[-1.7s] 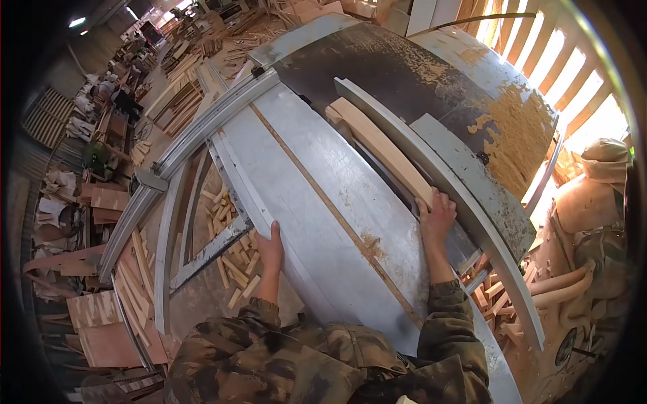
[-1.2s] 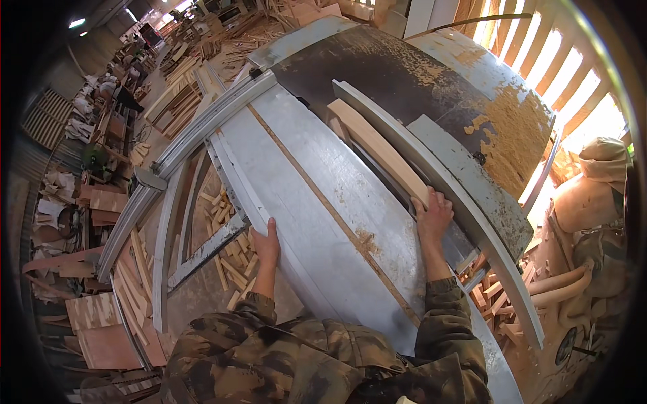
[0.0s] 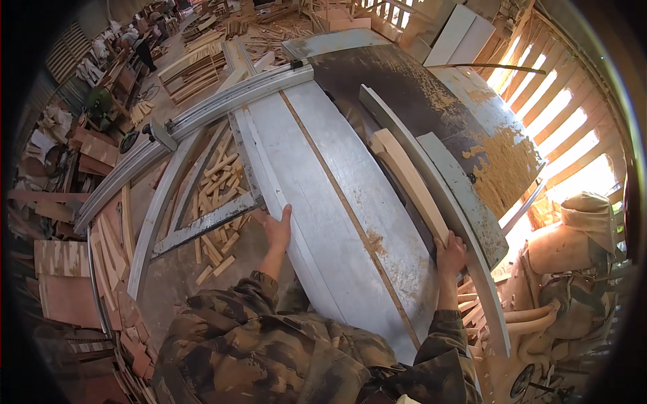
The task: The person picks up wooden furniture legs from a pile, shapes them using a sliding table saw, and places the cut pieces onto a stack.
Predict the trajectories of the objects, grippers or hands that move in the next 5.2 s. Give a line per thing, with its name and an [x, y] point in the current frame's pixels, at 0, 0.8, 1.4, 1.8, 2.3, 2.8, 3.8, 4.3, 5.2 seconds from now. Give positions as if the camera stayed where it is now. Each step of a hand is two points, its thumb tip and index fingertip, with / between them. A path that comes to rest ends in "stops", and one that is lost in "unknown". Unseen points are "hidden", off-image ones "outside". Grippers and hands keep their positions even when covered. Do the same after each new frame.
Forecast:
shaped wooden furniture leg: [411, 184] [408, 234] [190, 168] [148, 184] [134, 239] [78, 225] hidden hidden hidden
left hand: [289, 206]/[275, 215] [366, 263]/[367, 233] [189, 209]/[187, 176] [151, 216]/[150, 191] [129, 229]/[129, 222] [77, 249]/[72, 236] [182, 292]/[192, 274] [209, 291]/[223, 282] [211, 294]/[220, 283]
right hand: [437, 240]/[451, 231] [359, 326]/[381, 312] [248, 254]/[265, 242] [202, 257]/[213, 249] [224, 275]/[232, 267] [228, 279]/[237, 275] [230, 318]/[241, 312] [251, 391]/[248, 394] outside

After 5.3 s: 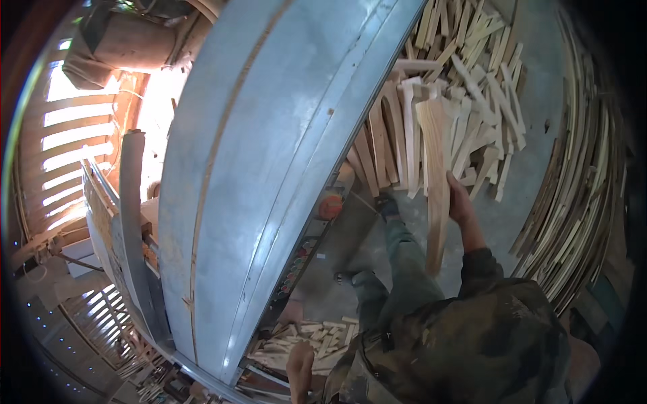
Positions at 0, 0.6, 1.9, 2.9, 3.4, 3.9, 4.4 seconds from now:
shaped wooden furniture leg: [437, 180] [247, 339] [219, 333] [235, 271] [173, 226] [160, 238] [166, 235]
left hand: [310, 353]/[304, 344] [231, 352]/[227, 329] [273, 364]/[275, 356] [253, 356]/[245, 355] [291, 329]/[281, 341] [282, 337]/[274, 347] [286, 336]/[278, 346]
right hand: [445, 168]/[435, 168] [278, 361]/[274, 339] [253, 312]/[241, 299] [184, 218]/[199, 209] [177, 196]/[187, 189] [160, 206]/[168, 204] [177, 206]/[171, 193]

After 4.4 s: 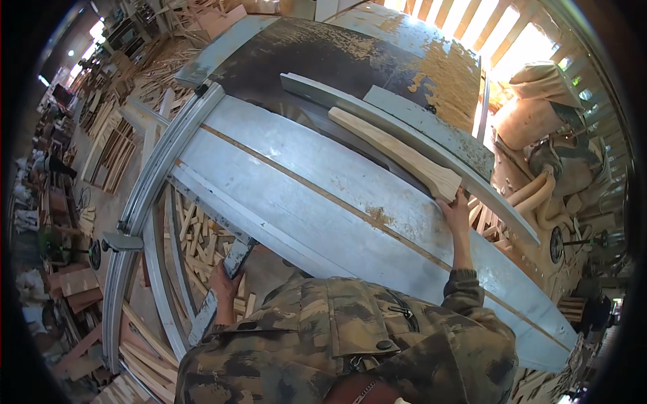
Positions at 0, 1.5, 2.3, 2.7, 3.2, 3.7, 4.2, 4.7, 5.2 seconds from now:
shaped wooden furniture leg: [397, 151] [374, 149] [351, 135] [344, 130] [341, 129] [321, 124] [316, 114] [305, 115] [300, 116]
left hand: [241, 275]/[222, 261] [410, 227]/[396, 189] [406, 208]/[388, 174] [356, 242]/[354, 226] [197, 268]/[195, 264] [153, 161]/[155, 160] [157, 116]/[159, 116] [214, 92]/[216, 97] [237, 93]/[235, 95]
right hand: [438, 199]/[448, 191] [401, 193]/[413, 175] [391, 176]/[402, 163] [389, 171]/[403, 158] [386, 173]/[398, 158] [371, 165]/[382, 152] [387, 133]/[381, 125] [370, 132]/[365, 127] [359, 130]/[358, 118]

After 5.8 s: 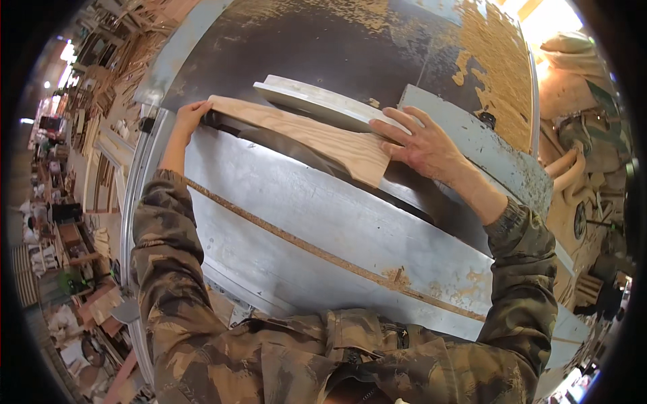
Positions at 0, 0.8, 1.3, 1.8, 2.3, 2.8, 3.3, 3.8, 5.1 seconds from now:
shaped wooden furniture leg: [303, 131] [294, 121] [284, 118] [280, 117] [284, 114] [277, 116] stops
left hand: [210, 103]/[209, 103] [212, 96]/[210, 98] [210, 94]/[207, 92] [203, 93]/[203, 87] [197, 100]/[205, 89] [199, 97]/[208, 90] [200, 93]/[204, 92] [196, 93]/[201, 91] [205, 100]/[217, 92]
right hand: [398, 152]/[386, 146] [381, 145]/[370, 135] [375, 136]/[359, 129] [365, 130]/[349, 124] unknown

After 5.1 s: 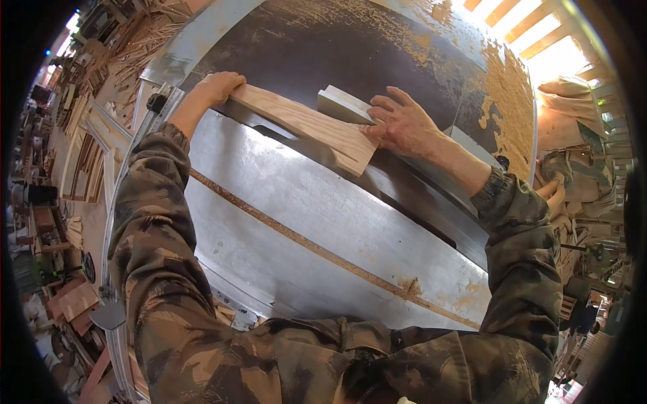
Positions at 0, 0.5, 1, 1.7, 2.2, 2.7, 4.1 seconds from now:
shaped wooden furniture leg: [305, 121] [303, 120] [291, 118] [280, 116] [268, 111] [239, 97] [181, 317]
left hand: [225, 91]/[240, 85] [223, 90]/[238, 83] [214, 88]/[229, 83] [206, 86]/[220, 82] [202, 82]/[214, 79] [188, 68]/[187, 70] [217, 346]/[208, 343]
right hand: [380, 139]/[368, 132] [375, 134]/[365, 130] [366, 133]/[363, 126] [512, 200]/[508, 194] [515, 202]/[512, 198] [511, 204]/[511, 201] [388, 338]/[387, 326]

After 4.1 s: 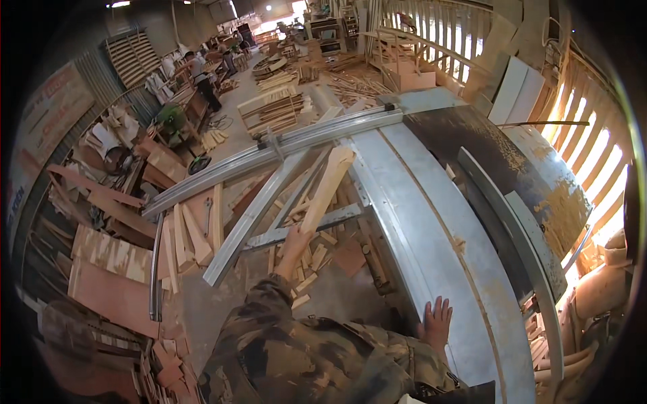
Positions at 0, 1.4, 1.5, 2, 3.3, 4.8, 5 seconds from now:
shaped wooden furniture leg: [323, 194] [351, 224] [351, 227] [474, 263] [498, 282] [503, 256] [507, 254]
left hand: [316, 231]/[307, 229] [322, 262]/[314, 258] [321, 268]/[313, 265] [397, 318]/[404, 306] [504, 277]/[492, 274] [491, 274]/[491, 248] [506, 277]/[501, 249]
right hand: [420, 328]/[432, 306] [433, 374]/[440, 358] [433, 381]/[441, 365] [436, 323]/[453, 303] [494, 351]/[508, 340] [524, 311]/[533, 310] [524, 310]/[530, 310]

